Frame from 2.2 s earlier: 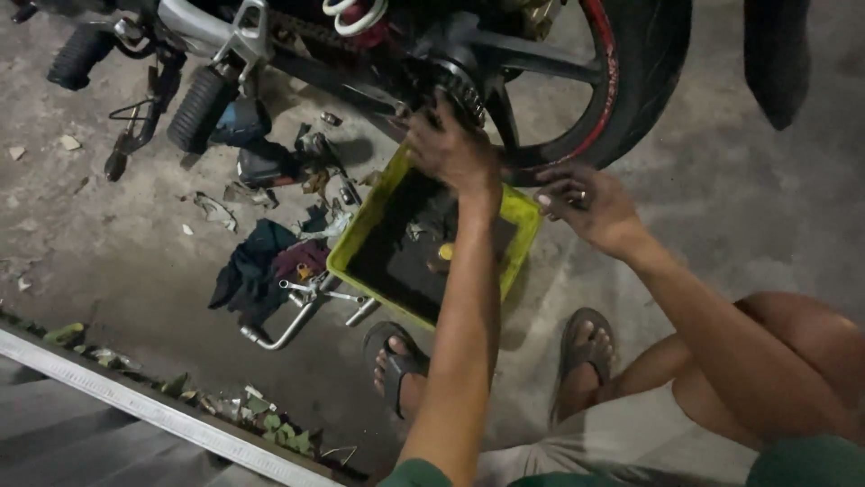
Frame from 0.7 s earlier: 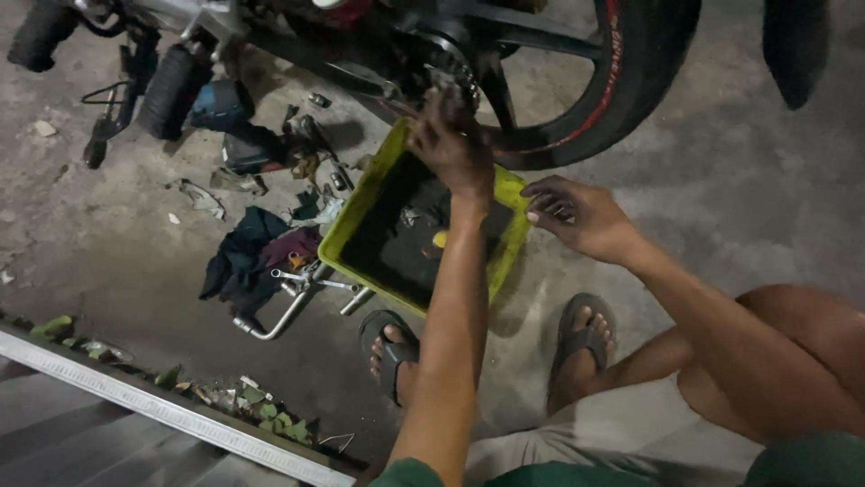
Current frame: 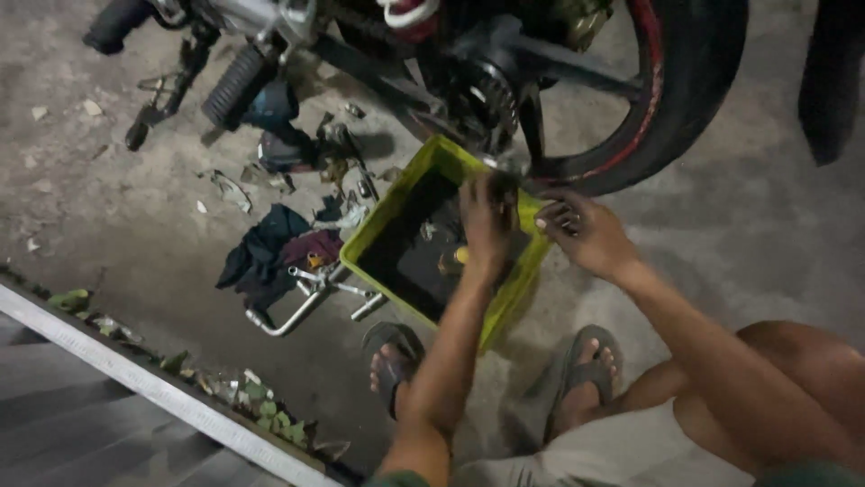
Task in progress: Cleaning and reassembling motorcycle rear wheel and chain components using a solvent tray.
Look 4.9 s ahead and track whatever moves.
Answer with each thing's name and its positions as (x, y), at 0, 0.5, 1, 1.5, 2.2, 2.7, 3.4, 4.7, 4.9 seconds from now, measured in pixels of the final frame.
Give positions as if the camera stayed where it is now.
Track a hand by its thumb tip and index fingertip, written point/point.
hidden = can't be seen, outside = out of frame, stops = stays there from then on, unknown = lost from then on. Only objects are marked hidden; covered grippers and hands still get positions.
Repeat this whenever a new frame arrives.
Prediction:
small greasy grey rag: (507, 165) (509, 208) (428, 138) (431, 140) (458, 150) (453, 175) (460, 129) (436, 148) (459, 159)
left hand: (515, 187)/(496, 175) (509, 212)/(500, 207) (461, 149)/(447, 133) (437, 137)/(435, 130) (470, 155)/(462, 146) (475, 162)/(469, 157) (483, 135)/(476, 132) (450, 149)/(433, 137) (468, 161)/(461, 157)
right hand: (548, 220)/(544, 196) (519, 201)/(520, 189) (542, 218)/(546, 205) (542, 227)/(542, 210) (558, 249)/(547, 224) (544, 253)/(535, 233) (545, 255)/(539, 240) (557, 234)/(558, 216) (560, 236)/(559, 219)

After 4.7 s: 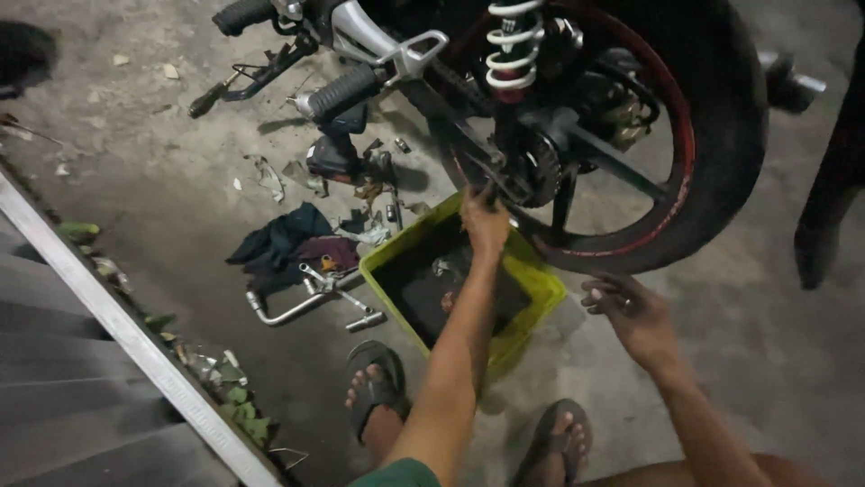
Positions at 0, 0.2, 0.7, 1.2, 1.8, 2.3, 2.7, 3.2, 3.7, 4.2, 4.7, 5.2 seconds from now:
small greasy grey rag: (488, 193) (506, 208) (552, 205) (513, 128) (558, 189) (461, 188) (479, 193) (524, 231) (523, 248) (475, 180) (487, 199) (464, 193)
left hand: (500, 197)/(487, 183) (513, 212)/(508, 207) (561, 215)/(557, 202) (520, 156)/(511, 150) (567, 202)/(559, 187) (474, 194)/(459, 195) (487, 192)/(480, 187) (541, 226)/(535, 226) (536, 251)/(529, 236) (476, 180)/(471, 170) (507, 209)/(500, 202) (478, 191)/(477, 183)
right hand: (587, 288)/(589, 275) (591, 290)/(591, 277) (584, 301)/(583, 283) (589, 307)/(582, 288) (591, 304)/(580, 284) (597, 312)/(585, 293) (605, 316)/(594, 299) (583, 294)/(577, 280) (559, 248)/(559, 239) (551, 263)/(551, 247) (544, 270)/(546, 253) (556, 272)/(556, 260)

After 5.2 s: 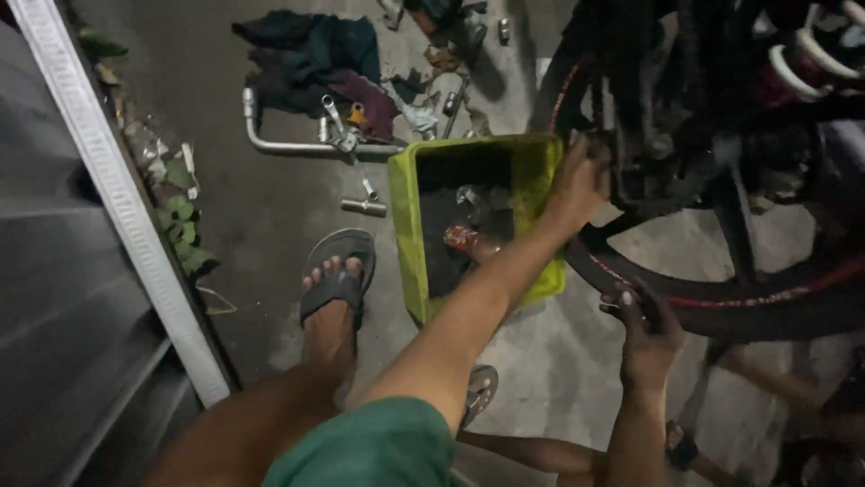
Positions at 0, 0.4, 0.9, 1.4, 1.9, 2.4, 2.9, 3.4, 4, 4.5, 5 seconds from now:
small greasy grey rag: (595, 146) (600, 216) (691, 181) (622, 227) (557, 205) (684, 247) (734, 213) (717, 194) (728, 322) hidden hidden
left hand: (615, 157)/(615, 145) (606, 215)/(601, 218) (692, 194)/(689, 194) (627, 248)/(637, 232) (545, 208)/(542, 204) (667, 278)/(667, 258) (485, 324)/(470, 317) (554, 326)/(556, 327) (567, 57)/(560, 34) (514, 81)/(507, 74) (500, 117)/(491, 115)
right hand: (631, 295)/(638, 283) (625, 292)/(631, 275) (681, 330)/(683, 316) (693, 352)/(691, 332) (682, 361)/(681, 341) (689, 253)/(700, 249) (737, 203)/(722, 206) (720, 192)/(709, 195) (745, 378)/(739, 328) (831, 315)/outside (860, 251)/outside

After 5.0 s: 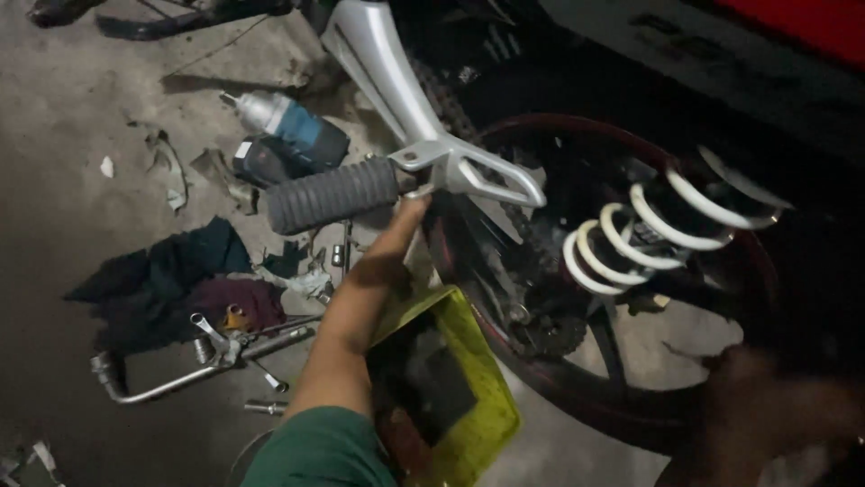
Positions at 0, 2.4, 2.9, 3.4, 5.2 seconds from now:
left hand: (426, 226)/(418, 224) (353, 192)/(340, 203) (340, 234)/(359, 240) (342, 235)/(360, 244) (319, 257)/(321, 260)
right hand: (785, 343)/(845, 350) (630, 372)/(639, 371) (638, 382)/(641, 382) (634, 378)/(643, 377) (653, 363)/(658, 355)

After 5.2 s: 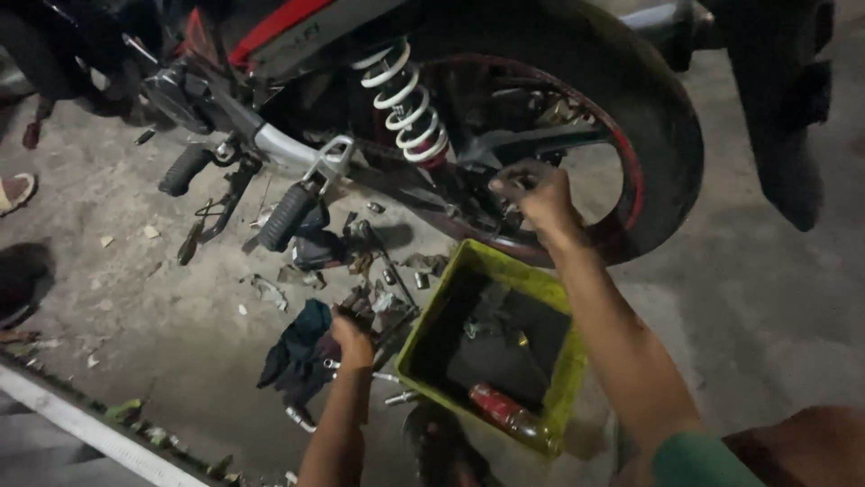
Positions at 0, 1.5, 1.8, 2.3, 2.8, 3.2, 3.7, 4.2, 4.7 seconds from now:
small greasy grey rag: (508, 187) (531, 209) (512, 185) (520, 228) (495, 209) (506, 284) (496, 338) (521, 303) (473, 293)
plastic bottle with red label and yellow cap: (514, 417) (514, 417) (514, 417) (514, 417) (514, 417) (514, 417) (512, 392) (561, 297) (531, 208)
left hand: (336, 293)/(347, 298) (329, 316)/(346, 310) (344, 307)/(344, 304) (327, 313)/(342, 309) (339, 316)/(341, 311) (447, 304)/(445, 296) (511, 343)/(500, 335) (537, 287)/(545, 279) (452, 279)/(471, 284)
right hand: (496, 180)/(501, 172) (545, 203)/(544, 200) (515, 170)/(514, 172) (524, 228)/(513, 223) (501, 215)/(493, 209) (508, 288)/(506, 283) (541, 394)/(534, 387) (552, 323)/(561, 261) (577, 220)/(553, 163)

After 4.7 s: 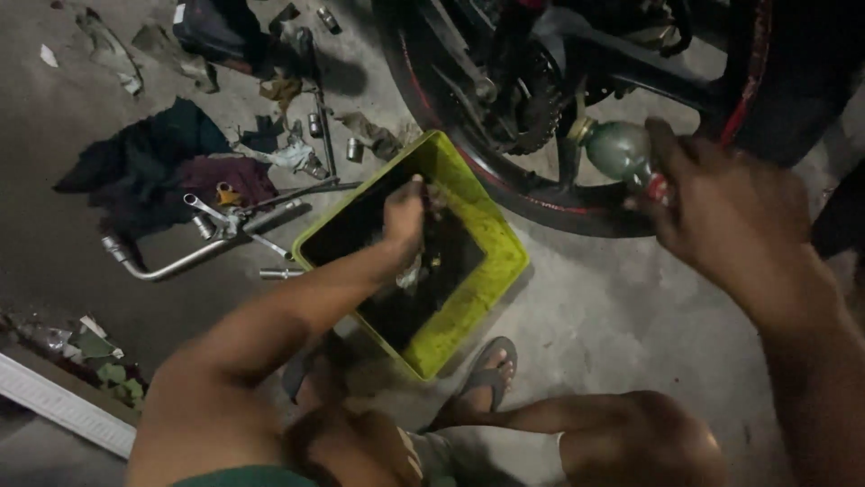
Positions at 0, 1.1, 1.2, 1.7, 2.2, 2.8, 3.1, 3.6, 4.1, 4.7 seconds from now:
small greasy grey rag: (431, 206) (405, 227) (405, 229) (411, 228) (419, 232) (419, 227) (431, 219) (555, 162) (596, 78) (566, 114)
plastic bottle with red label and yellow cap: (629, 157) (634, 116) (637, 105) (632, 127) (639, 158) (485, 254) (479, 270) (469, 295) stops
left hand: (414, 177)/(433, 194) (385, 193)/(406, 207) (386, 194)/(406, 207) (392, 191)/(411, 205) (402, 195)/(417, 208) (433, 197)/(405, 198) (438, 210)/(416, 206) (532, 175)/(519, 157) (459, 205)/(440, 193) (464, 203)/(445, 195)
right hand: (646, 194)/(668, 113) (674, 156)/(691, 77) (678, 153)/(699, 78) (651, 166)/(679, 91) (641, 191)/(674, 124) (470, 252)/(470, 260) (439, 250)/(454, 226) (567, 174)/(576, 161) (590, 86)/(581, 76) (574, 109)/(562, 104)

